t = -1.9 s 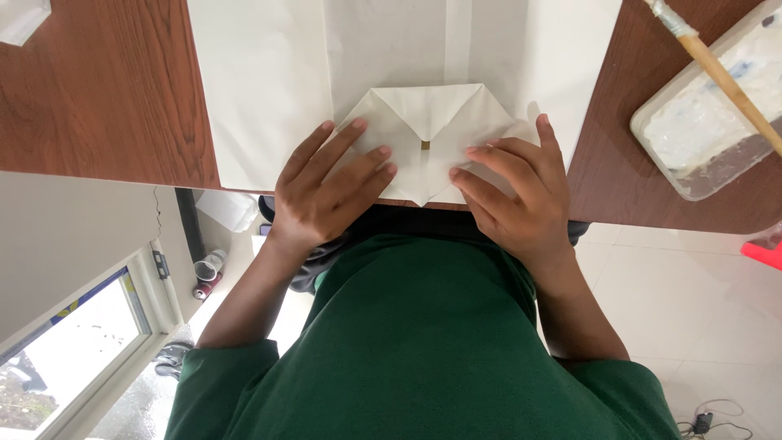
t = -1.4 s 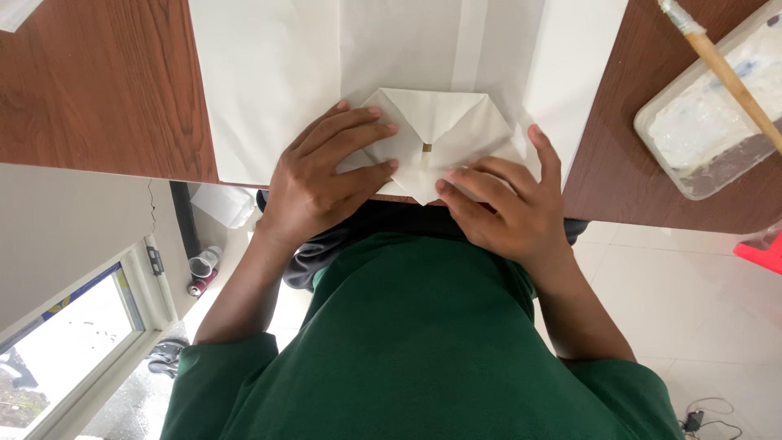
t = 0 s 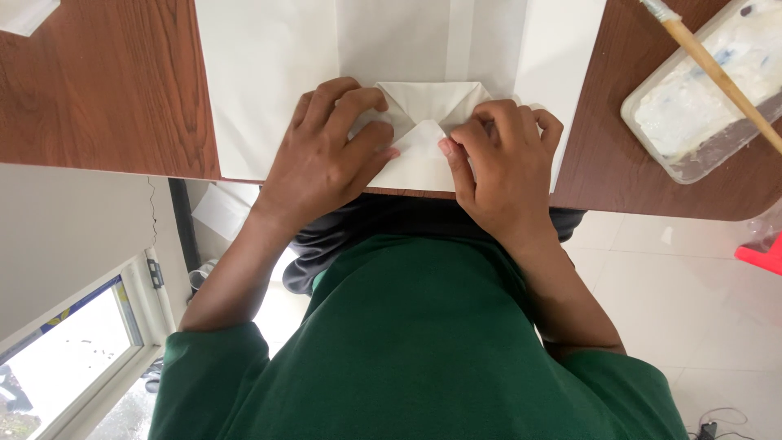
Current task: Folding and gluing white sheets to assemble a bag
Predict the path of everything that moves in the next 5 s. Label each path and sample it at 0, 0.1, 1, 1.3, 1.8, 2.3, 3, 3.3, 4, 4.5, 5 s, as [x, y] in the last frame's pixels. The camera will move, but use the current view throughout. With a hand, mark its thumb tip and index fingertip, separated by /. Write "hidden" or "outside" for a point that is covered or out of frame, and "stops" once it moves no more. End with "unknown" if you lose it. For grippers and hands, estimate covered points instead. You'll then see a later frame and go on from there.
white paper bag: [428, 86] [428, 85] [428, 85] [427, 86] [426, 91] [422, 40] stops
wooden glue brush: [729, 83] [729, 83] [729, 83] [729, 83] [729, 83] [709, 70] [740, 168] [739, 153] [764, 171] [659, 298] [638, 296]
clear plastic glue tub: [712, 90] [712, 90] [712, 90] [712, 90] [712, 90] [712, 90] [737, 77] [735, 101] [723, 137] [722, 129] [733, 124]
left hand: [397, 144]/[382, 132] [396, 146]/[401, 131] [388, 138]/[419, 113] [385, 129]/[407, 102] [420, 199]/[412, 105] [423, 173]/[410, 117] [601, 181]/[653, 107] [614, 242]/[650, 211] [636, 190]/[692, 86] [621, 152]/[684, 69] [646, 190]/[704, 57]
right hand: [449, 135]/[456, 143] [448, 134]/[459, 143] [434, 127]/[463, 128] [453, 127]/[466, 108] [405, 202]/[454, 121] [718, 121]/[763, 94] outside outside outside [765, 241]/[767, 241] [714, 226]/[704, 239]

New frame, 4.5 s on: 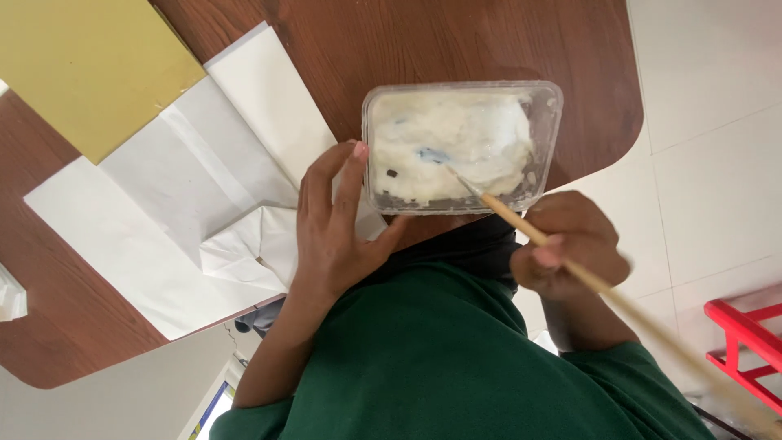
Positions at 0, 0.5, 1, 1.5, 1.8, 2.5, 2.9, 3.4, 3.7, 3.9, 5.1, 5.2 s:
wooden glue brush: [580, 274] [566, 273] [581, 219] [571, 252] [568, 263] [569, 157] [563, 157] [561, 164] [567, 178] [567, 187] [580, 174] [560, 212]
clear plastic glue tub: [461, 148] [455, 148] [440, 137] stops
left hand: [407, 199]/[361, 147] [440, 227]/[361, 136] [445, 227]/[364, 140] [444, 227]/[365, 143] [443, 225]/[365, 143] [444, 227]/[365, 143] [443, 226]/[365, 144] [443, 227]/[364, 143] [445, 226]/[365, 141] [445, 226]/[367, 143] [414, 259]/[322, 167] [347, 224]/[220, 172]
right hand: [538, 247]/[541, 245] [511, 235]/[527, 239] [537, 206]/[537, 202] [508, 213]/[521, 214] [510, 223]/[520, 225] [529, 150]/[522, 163] [515, 156]/[507, 170] [520, 160]/[513, 170] [520, 168]/[522, 174] [521, 175]/[520, 181] [579, 231]/[572, 217] [542, 267]/[546, 230]

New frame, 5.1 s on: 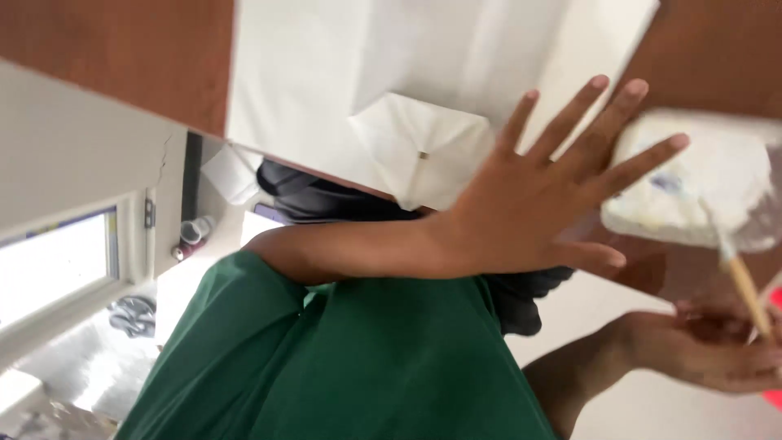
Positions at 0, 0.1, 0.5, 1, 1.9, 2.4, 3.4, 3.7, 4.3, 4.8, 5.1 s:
wooden glue brush: [758, 312] [722, 326] [640, 308] [499, 322] [517, 334] [537, 315] [548, 297] [569, 256] [497, 347] [503, 335] [580, 258]
left hand: [645, 274]/[679, 146] [568, 195]/[567, 59] [393, 155]/[421, 129] [383, 138]/[421, 119] [381, 141]/[420, 124] [383, 141]/[418, 124] [386, 142]/[420, 123] [391, 145]/[420, 124] [394, 149]/[422, 121] stops
right hand: outside/[754, 338] [746, 359]/[728, 332] [638, 294]/[643, 295] [448, 271]/[460, 250] [450, 263]/[453, 251] [460, 262]/[465, 244] [479, 249]/[481, 239] [510, 230]/[499, 231] [454, 277]/[467, 265] [455, 264]/[463, 255] [522, 214]/[512, 228]

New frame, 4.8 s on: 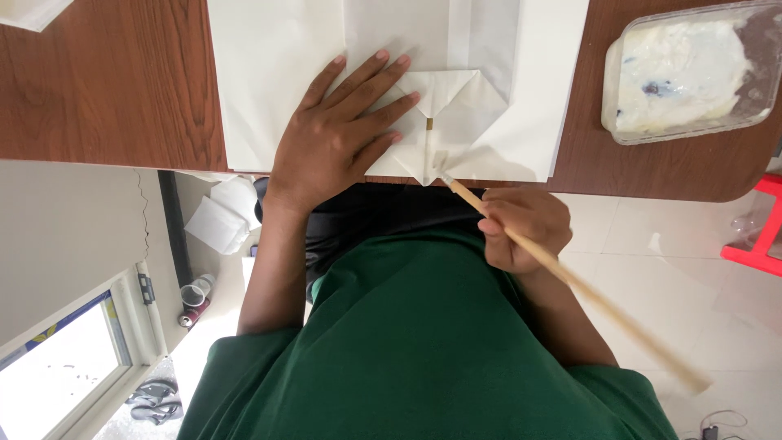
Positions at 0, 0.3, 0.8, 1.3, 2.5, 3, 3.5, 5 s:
wooden glue brush: [556, 269] [603, 174] [560, 271] [592, 254] [571, 233] [565, 232] [561, 242] [631, 176]
left hand: [399, 127]/[418, 94] [400, 128]/[417, 93] [400, 129]/[417, 94] [401, 128]/[418, 93] [398, 126]/[417, 93] [384, 118]/[414, 92] [385, 115]/[416, 89] [600, 139]/[609, 139]
right hand: [488, 219]/[491, 209] [536, 151]/[528, 170] [497, 220]/[499, 213] [507, 219]/[502, 211] [486, 191]/[472, 175] [470, 184]/[459, 177] [473, 194]/[468, 190] [623, 166]/[594, 149]

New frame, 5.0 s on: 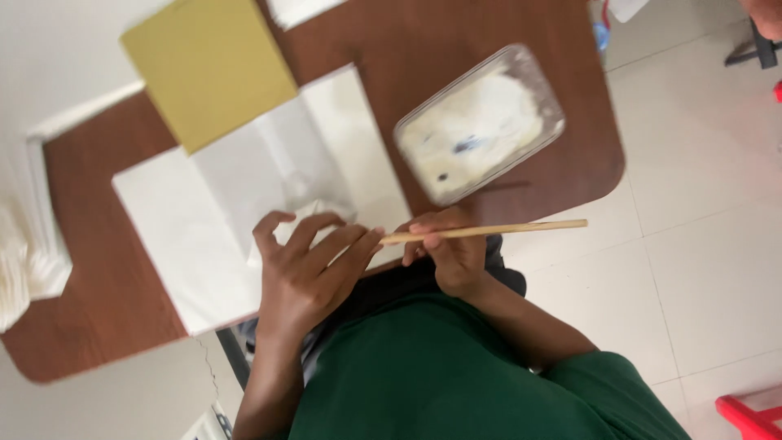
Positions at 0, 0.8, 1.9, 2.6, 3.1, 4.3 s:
white paper bag: [276, 183] [276, 183] [276, 183] [297, 214] [290, 213] [296, 208]
wooden glue brush: [458, 233] [459, 141] [467, 143] stops
left hand: [372, 240]/[378, 238] [410, 113]/[413, 129] [252, 257]/[269, 246] [265, 261]/[297, 244] [273, 284]/[287, 251] [279, 275]/[294, 251]
right hand: [429, 237]/[412, 228] [572, 131]/[590, 124] [573, 173]/[609, 156] [325, 292]/[331, 293] [322, 280]/[324, 280] [324, 244]/[339, 244]

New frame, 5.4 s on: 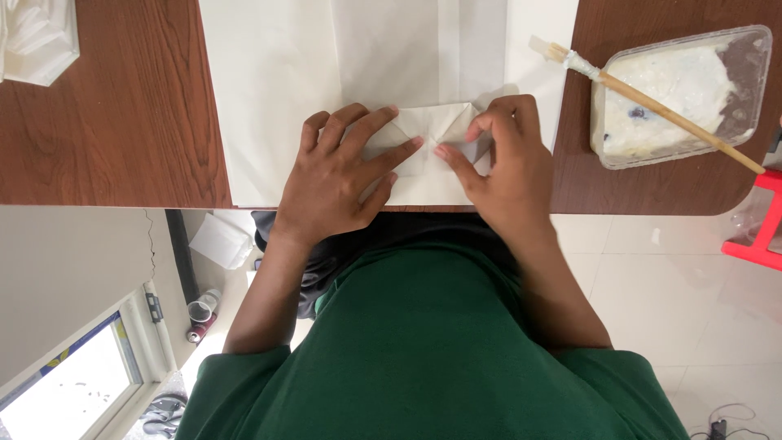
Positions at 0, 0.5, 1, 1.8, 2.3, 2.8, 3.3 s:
left hand: [395, 170]/[418, 141] [395, 162]/[415, 139] [398, 161]/[411, 122] [397, 161]/[408, 118] [400, 159]/[385, 114] [404, 171]/[387, 142] [401, 172]/[393, 158]
right hand: [435, 145]/[476, 140] [439, 154]/[471, 137] [406, 160]/[470, 121] [415, 174]/[466, 122] [452, 120]/[464, 122] [457, 147]/[468, 141] [452, 177]/[463, 172]

